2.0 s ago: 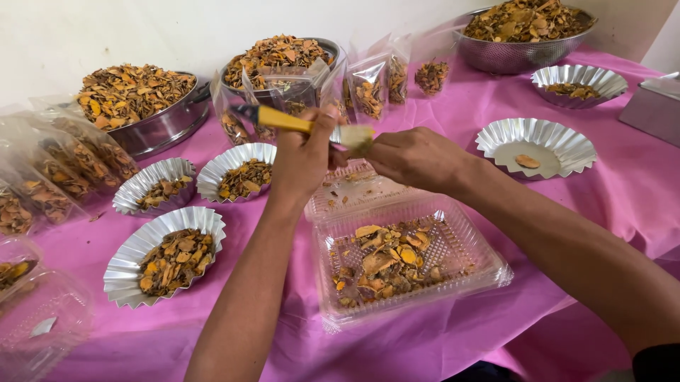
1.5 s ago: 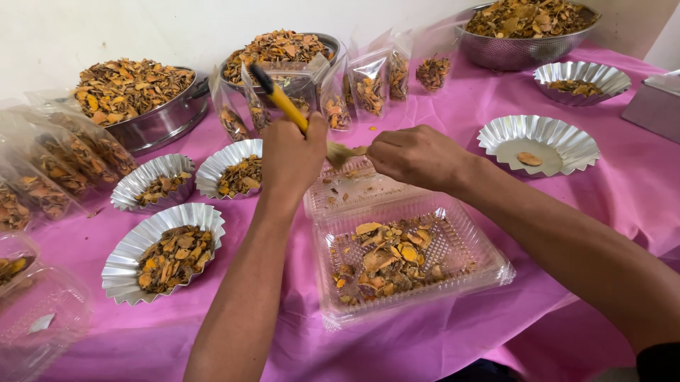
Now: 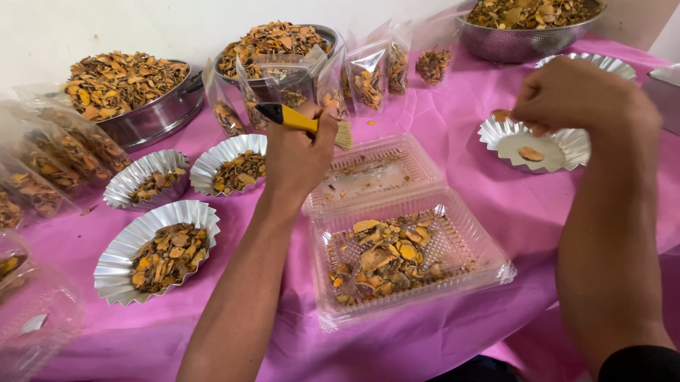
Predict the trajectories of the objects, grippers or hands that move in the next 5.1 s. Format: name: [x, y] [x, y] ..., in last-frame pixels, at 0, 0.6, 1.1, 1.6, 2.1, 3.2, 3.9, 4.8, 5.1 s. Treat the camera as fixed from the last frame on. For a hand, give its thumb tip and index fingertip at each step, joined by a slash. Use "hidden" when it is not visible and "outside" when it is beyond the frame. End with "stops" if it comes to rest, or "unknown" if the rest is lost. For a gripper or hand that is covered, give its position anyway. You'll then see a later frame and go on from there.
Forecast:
yellow-handled paintbrush: [308, 124] [305, 122] [310, 124] [313, 126] [311, 126] [309, 129] [301, 131] [330, 142] [335, 142]
fluted silver tin: [537, 143] [536, 141] [526, 146] [473, 129] [485, 132] stops
small dried turmeric slice: [500, 115] [446, 143] [446, 143] [446, 143] [446, 143] [446, 143] hidden hidden hidden
broad dried turmeric slice: [374, 258] [374, 258] [374, 258] [374, 258] [374, 258] [380, 258] [370, 128] [367, 120] [366, 122]
left hand: [333, 109]/[324, 138] [332, 110]/[325, 136] [334, 116]/[327, 139] [337, 118]/[326, 143] [339, 118]/[330, 142] [338, 122]/[336, 139] [335, 107]/[341, 111] [351, 134]/[355, 140] [355, 139]/[354, 148]
right hand: [510, 114]/[535, 127] [535, 109]/[532, 112] [526, 114]/[521, 106] [507, 110]/[506, 112] [464, 84]/[473, 81] [381, 260]/[372, 258] [379, 125]/[378, 125] [377, 117]/[381, 119] [377, 119]/[381, 121]

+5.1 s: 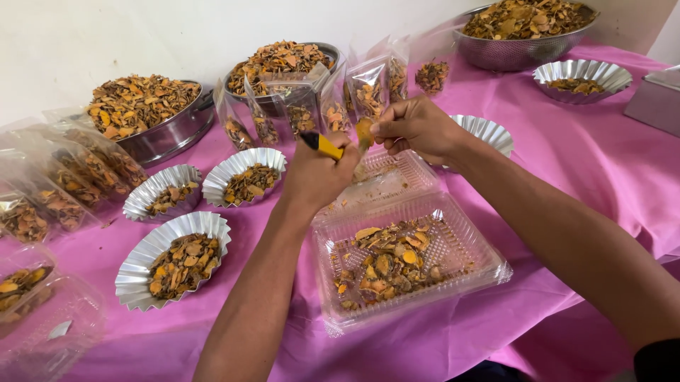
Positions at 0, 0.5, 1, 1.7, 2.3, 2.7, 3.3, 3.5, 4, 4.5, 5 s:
yellow-handled paintbrush: [334, 152] [318, 149] [341, 154] [337, 155] [345, 164] [350, 164] [344, 163] [350, 158] [344, 159] [354, 169] [340, 158]
left hand: [352, 149]/[352, 157] [347, 137]/[350, 131] [362, 147]/[361, 141] [358, 144]/[361, 129] [367, 150]/[370, 141] [368, 152]/[369, 146] [364, 150]/[367, 147] [366, 151]/[365, 146] [360, 157]/[358, 157] [376, 161]/[383, 150] [366, 136]/[372, 123]

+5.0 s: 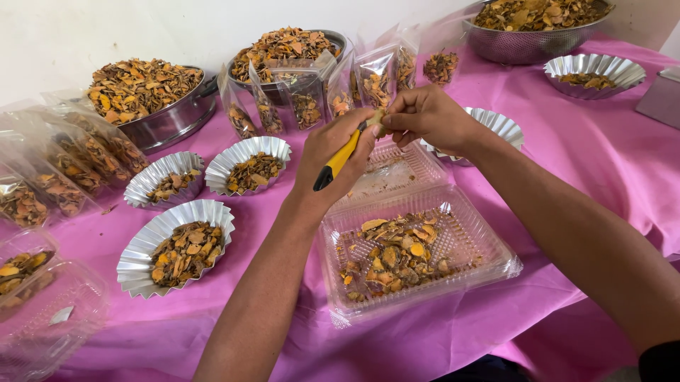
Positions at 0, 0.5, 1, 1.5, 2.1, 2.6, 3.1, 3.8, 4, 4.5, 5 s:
yellow-handled paintbrush: [348, 147] [340, 146] [346, 149] [357, 157] [357, 157] [352, 152] [347, 148] [346, 148] [347, 148] [360, 160] [352, 150]
left hand: [376, 125]/[382, 112] [366, 133]/[371, 126] [370, 140]/[376, 134] [384, 148]/[388, 137] [384, 148]/[391, 133] [381, 135]/[387, 120] [377, 132]/[385, 118] [377, 133]/[384, 123] [376, 130]/[379, 117] [381, 156]/[384, 148] [382, 133]/[384, 114]

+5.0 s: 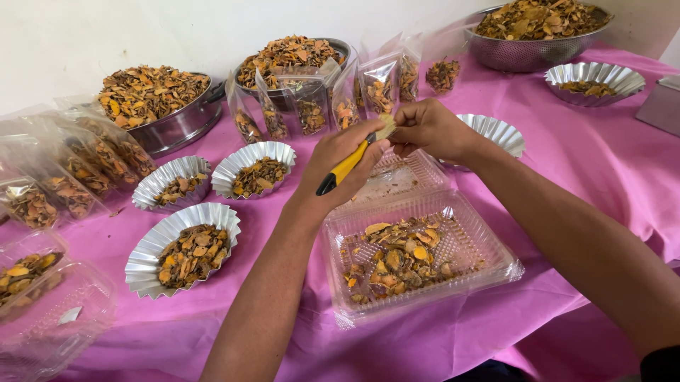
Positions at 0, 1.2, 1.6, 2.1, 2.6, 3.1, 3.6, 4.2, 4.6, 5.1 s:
broad dried turmeric slice: [386, 121] [386, 131] [387, 134] [387, 133] [387, 134] [381, 141] [380, 145] [380, 144] [379, 143] [380, 134]
left hand: [386, 139]/[387, 120] [383, 147]/[387, 133] [386, 151]/[390, 139] [386, 152]/[389, 139] [386, 154]/[387, 141] [378, 162]/[377, 155] [374, 142]/[376, 129] [378, 156]/[381, 143] [380, 153]/[386, 141] [377, 144]/[384, 131]

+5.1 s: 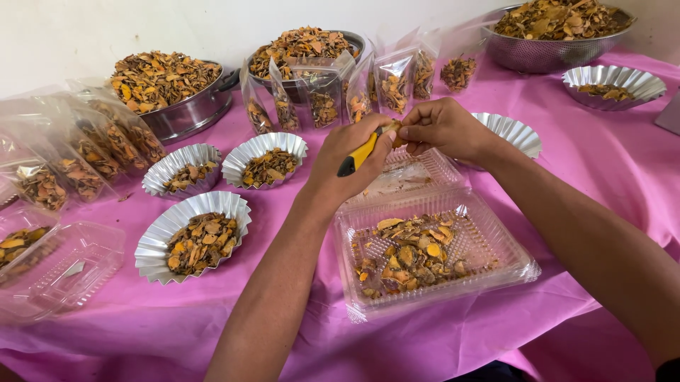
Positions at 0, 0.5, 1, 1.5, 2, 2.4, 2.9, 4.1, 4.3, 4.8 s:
yellow-handled paintbrush: [367, 150] [367, 147] [370, 149] [371, 153] [375, 156] [377, 154] [373, 152] [375, 157] stops
left hand: [393, 139]/[400, 126] [389, 140]/[397, 132] [392, 143]/[396, 136] [393, 149]/[399, 140] [397, 154]/[401, 148] [404, 147]/[407, 134] [402, 146]/[403, 131] [407, 151]/[410, 138] [403, 156]/[407, 147] [403, 151]/[406, 139]

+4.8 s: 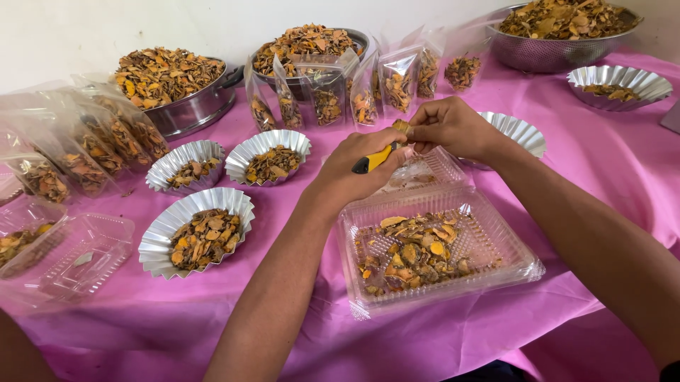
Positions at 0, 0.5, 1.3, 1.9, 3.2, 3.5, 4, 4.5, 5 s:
yellow-handled paintbrush: [381, 156] [385, 156] [386, 161] [387, 161] [353, 134] [355, 133] [376, 153] [367, 144] [370, 145]
left hand: [407, 148]/[411, 136] [408, 153]/[411, 143] [407, 164]/[405, 156] [411, 163]/[409, 154] [385, 125]/[395, 134] [388, 123]/[398, 126] [402, 154]/[403, 159] [400, 139]/[402, 136] [393, 135]/[403, 138]
right hand: [405, 134]/[407, 132] [406, 137]/[407, 136] [405, 140]/[405, 139] [402, 142]/[404, 142] [411, 127]/[404, 123] stops

